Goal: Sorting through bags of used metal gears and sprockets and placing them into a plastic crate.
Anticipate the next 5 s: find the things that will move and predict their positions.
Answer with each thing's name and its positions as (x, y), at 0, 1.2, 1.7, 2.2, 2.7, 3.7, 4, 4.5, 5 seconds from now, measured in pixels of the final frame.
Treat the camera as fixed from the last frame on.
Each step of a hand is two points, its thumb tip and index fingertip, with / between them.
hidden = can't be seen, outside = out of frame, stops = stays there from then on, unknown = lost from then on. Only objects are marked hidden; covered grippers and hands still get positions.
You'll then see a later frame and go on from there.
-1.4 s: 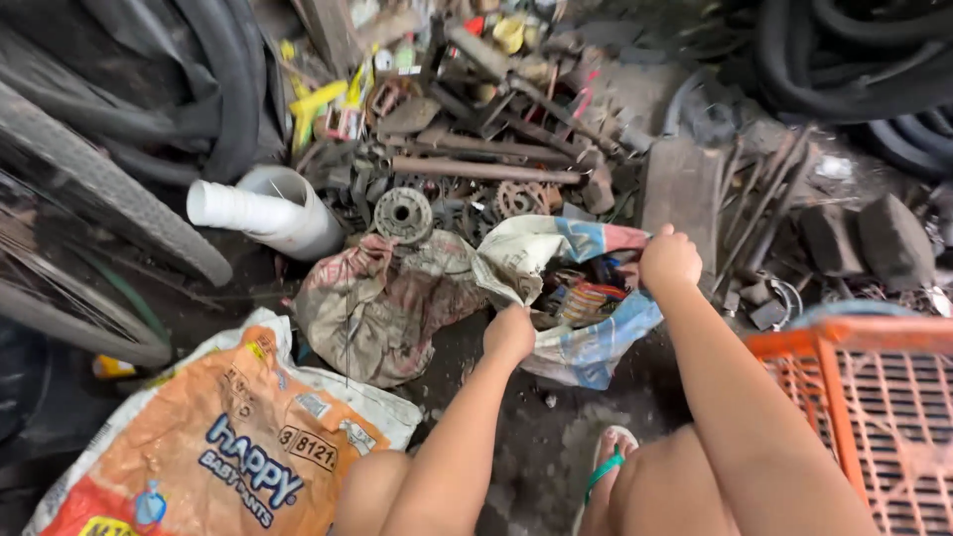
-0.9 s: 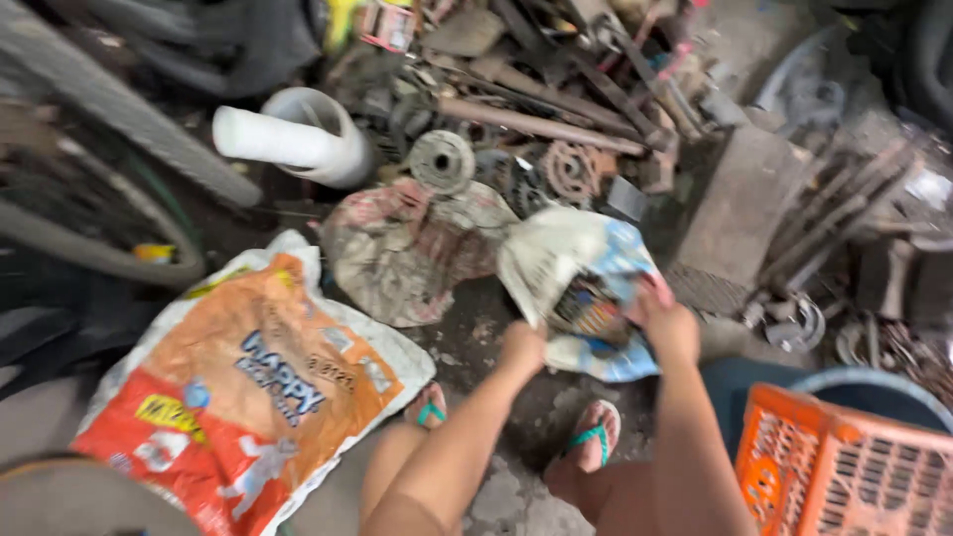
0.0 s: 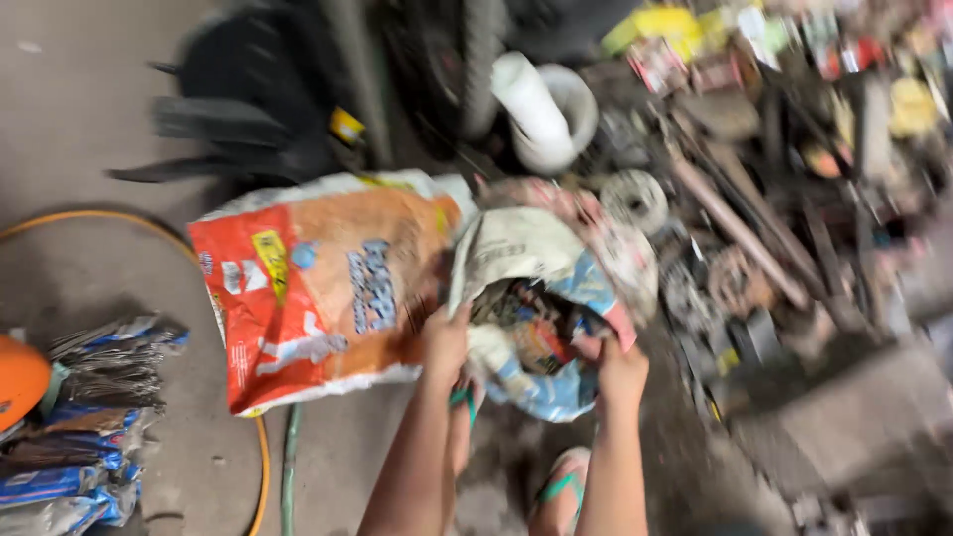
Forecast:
blue and white woven cement sack: (536, 313) (283, 243) (305, 223) (305, 217) (295, 225) (271, 225) (267, 220) (291, 225) (332, 190)
orange Happy baby pants bag: (328, 290) (328, 290) (328, 290) (328, 290) (328, 290) (328, 290) (218, 284) (237, 286) (172, 273)
left hand: (466, 300)/(471, 307) (225, 214)/(207, 209) (292, 207)/(267, 195) (330, 220)/(310, 198) (327, 235)/(293, 219) (277, 259)/(270, 246) (252, 306)/(214, 332) (248, 315)/(253, 320) (201, 296)/(202, 290)
right hand: (612, 332)/(607, 333) (320, 186)/(334, 186) (412, 235)/(430, 222) (490, 227)/(491, 223) (502, 223)/(503, 220) (274, 218)/(283, 213) (249, 247)/(217, 227) (309, 236)/(317, 232) (379, 183)/(385, 181)

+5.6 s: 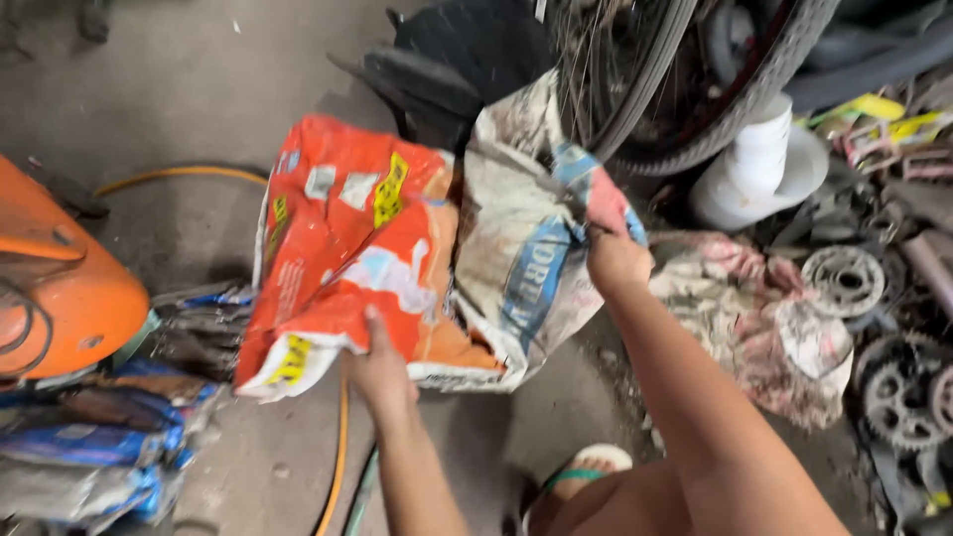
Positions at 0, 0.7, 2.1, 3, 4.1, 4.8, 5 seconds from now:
blue and white woven cement sack: (539, 231) (552, 255) (450, 314) (537, 291) (503, 180) (514, 192) (505, 191)
orange Happy baby pants bag: (372, 261) (339, 289) (276, 327) (276, 327) (288, 289) (300, 320) (292, 335)
left hand: (372, 308)/(363, 304) (273, 267)/(202, 291) (384, 337)/(372, 342) (424, 300)/(438, 291) (430, 336)/(401, 323) (402, 350)/(398, 348) (377, 380)/(375, 376)
right hand: (602, 230)/(597, 232) (605, 280)/(599, 277) (491, 199)/(495, 208) (542, 184)/(538, 176) (487, 298)/(514, 300) (504, 266)/(497, 270) (507, 258)/(506, 270)

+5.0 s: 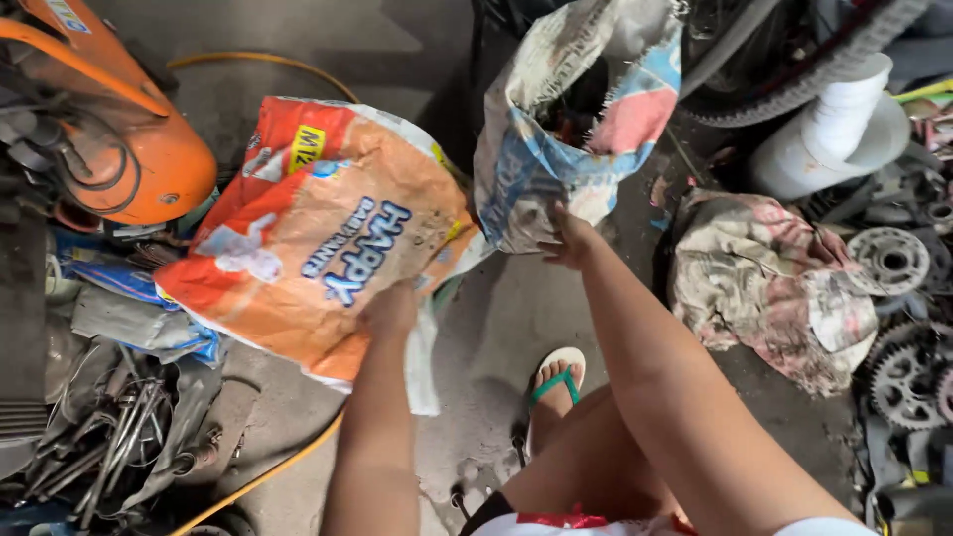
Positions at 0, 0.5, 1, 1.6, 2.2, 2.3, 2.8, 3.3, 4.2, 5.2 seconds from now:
blue and white woven cement sack: (573, 127) (613, 128) (580, 136) stops
orange Happy baby pants bag: (328, 238) (332, 217) (351, 225) stops
dirty beige and red sack: (771, 286) (771, 286) (771, 286) (768, 324) (770, 316) (772, 317) (761, 313) (746, 306) (776, 312) (744, 268)
left hand: (403, 299)/(402, 294) (358, 308)/(346, 300) (697, 324)/(697, 287) (798, 336)/(795, 306) (812, 330)/(768, 295) (799, 335)/(767, 300) (748, 268)/(736, 270) (791, 282)/(774, 278) (776, 273)/(752, 271) (763, 218)/(760, 212)
right hand: (558, 202)/(554, 215) (535, 199)/(536, 191) (905, 390)/(937, 367) (827, 374)/(844, 375) (766, 355)/(765, 343) (761, 357)/(761, 350) (793, 335)/(791, 337) (782, 338)/(784, 343) (898, 353)/outside (833, 349)/(908, 323)

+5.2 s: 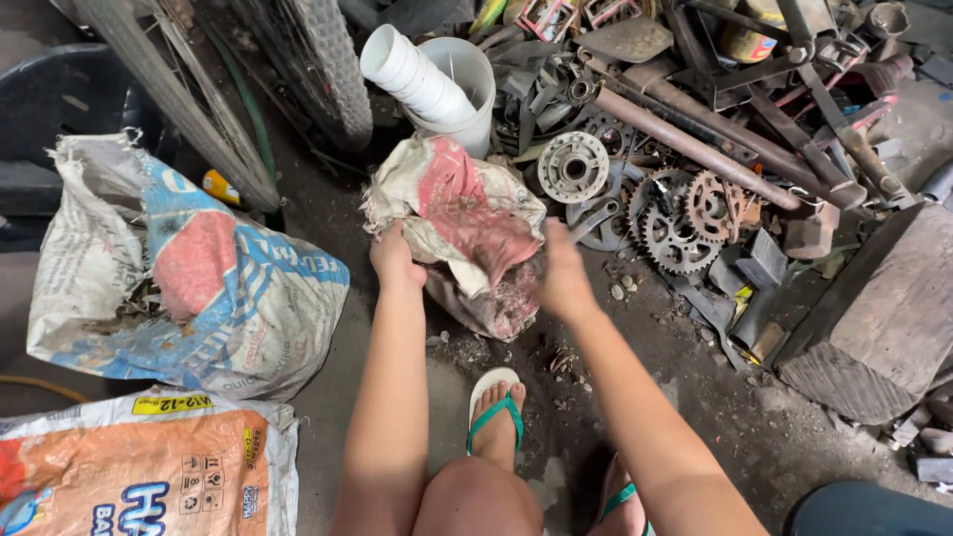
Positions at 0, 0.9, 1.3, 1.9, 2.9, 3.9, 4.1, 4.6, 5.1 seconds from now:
dirty beige and red sack: (462, 235) (465, 228) (486, 191) (461, 219) (459, 269) (433, 251) (371, 319) (361, 375) (442, 350)
left hand: (399, 216)/(399, 209) (437, 193)/(437, 181) (439, 238)/(396, 218) (421, 232)/(411, 255) (453, 250)/(446, 264) (420, 249)/(419, 259) (338, 297)/(344, 300) (340, 384)/(325, 382) (511, 240)/(478, 226)
right hand: (526, 278)/(547, 217) (525, 185)/(521, 174) (544, 203)/(541, 210) (487, 194)/(525, 161) (467, 282)/(462, 232) (454, 240)/(464, 227) (378, 275)/(394, 259) (360, 364)/(372, 343) (549, 238)/(564, 214)

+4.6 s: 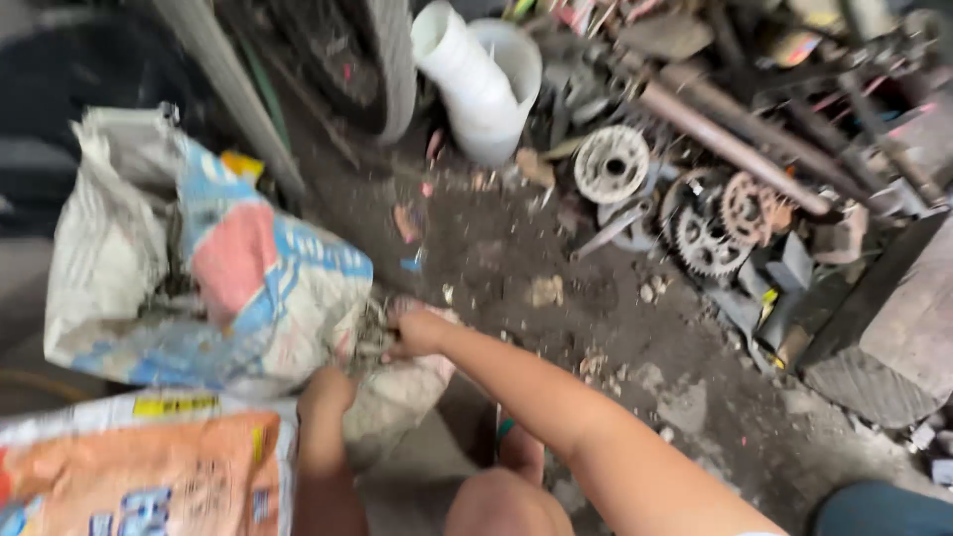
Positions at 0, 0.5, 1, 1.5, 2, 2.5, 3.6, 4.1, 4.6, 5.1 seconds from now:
dirty beige and red sack: (387, 372) (508, 342) stops
orange plastic crate: hidden outside outside outside outside outside (856, 184) (612, 311) (624, 329) (619, 333)
left hand: (363, 381)/(346, 379) (554, 236)/(520, 222) (675, 208)/(649, 194) (695, 234)/(698, 190) (888, 282)/outside outside (762, 144)/(754, 135) (555, 231)/(553, 229) (580, 245)/(569, 201) (581, 242)/(585, 199)
right hand: (389, 360)/(398, 340) (589, 235)/(601, 212) (771, 233)/(774, 231) (797, 249)/(809, 245) outside outside outside (805, 206)/(827, 189) (748, 233)/(759, 221) (734, 243)/(759, 220)

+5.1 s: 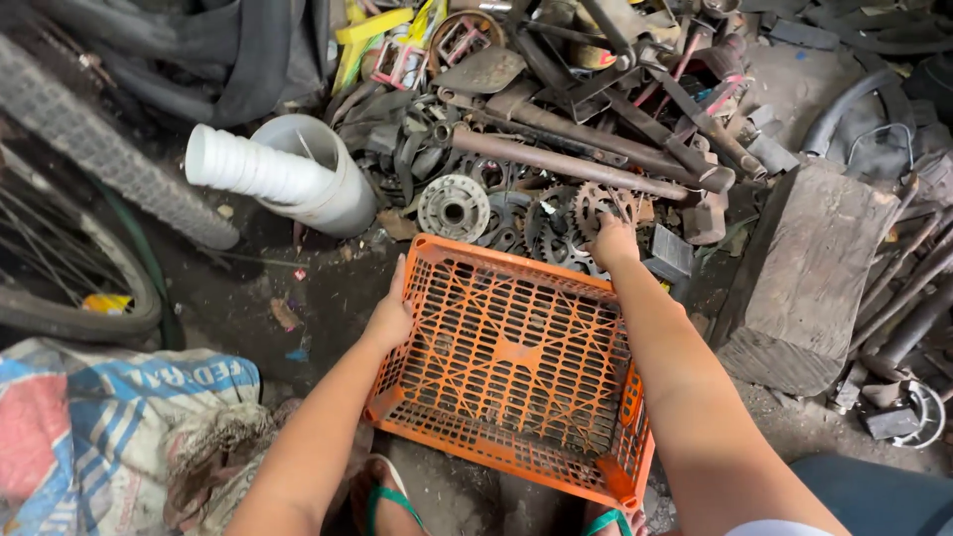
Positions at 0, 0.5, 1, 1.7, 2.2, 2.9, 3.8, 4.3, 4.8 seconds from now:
orange plastic crate: (514, 365) (514, 371) (520, 375) (512, 376) (520, 389) (513, 397) (529, 396) (544, 387) (549, 390)
rusty brown sprocket: (603, 210) (645, 217) (451, 346) stops
gray steel sprocket: (573, 241) (573, 241) (573, 241) (573, 241) (583, 254) (583, 266) (523, 288) (451, 396) (444, 399)
left hand: (409, 301)/(400, 256) (400, 307)/(394, 263) (392, 331)/(380, 281) (377, 339)/(362, 292) (409, 323)/(402, 275) (416, 322)/(412, 274) (418, 325)/(412, 280) (417, 324)/(411, 286) (415, 321)/(411, 294)
right hand: (585, 248)/(603, 217) (633, 227)/(630, 213) (476, 392)/(460, 365) (461, 315)/(454, 301) (572, 277)/(583, 261) (564, 278)/(563, 273) (546, 303)/(534, 292) (480, 442)/(467, 410) (469, 410)/(460, 397)

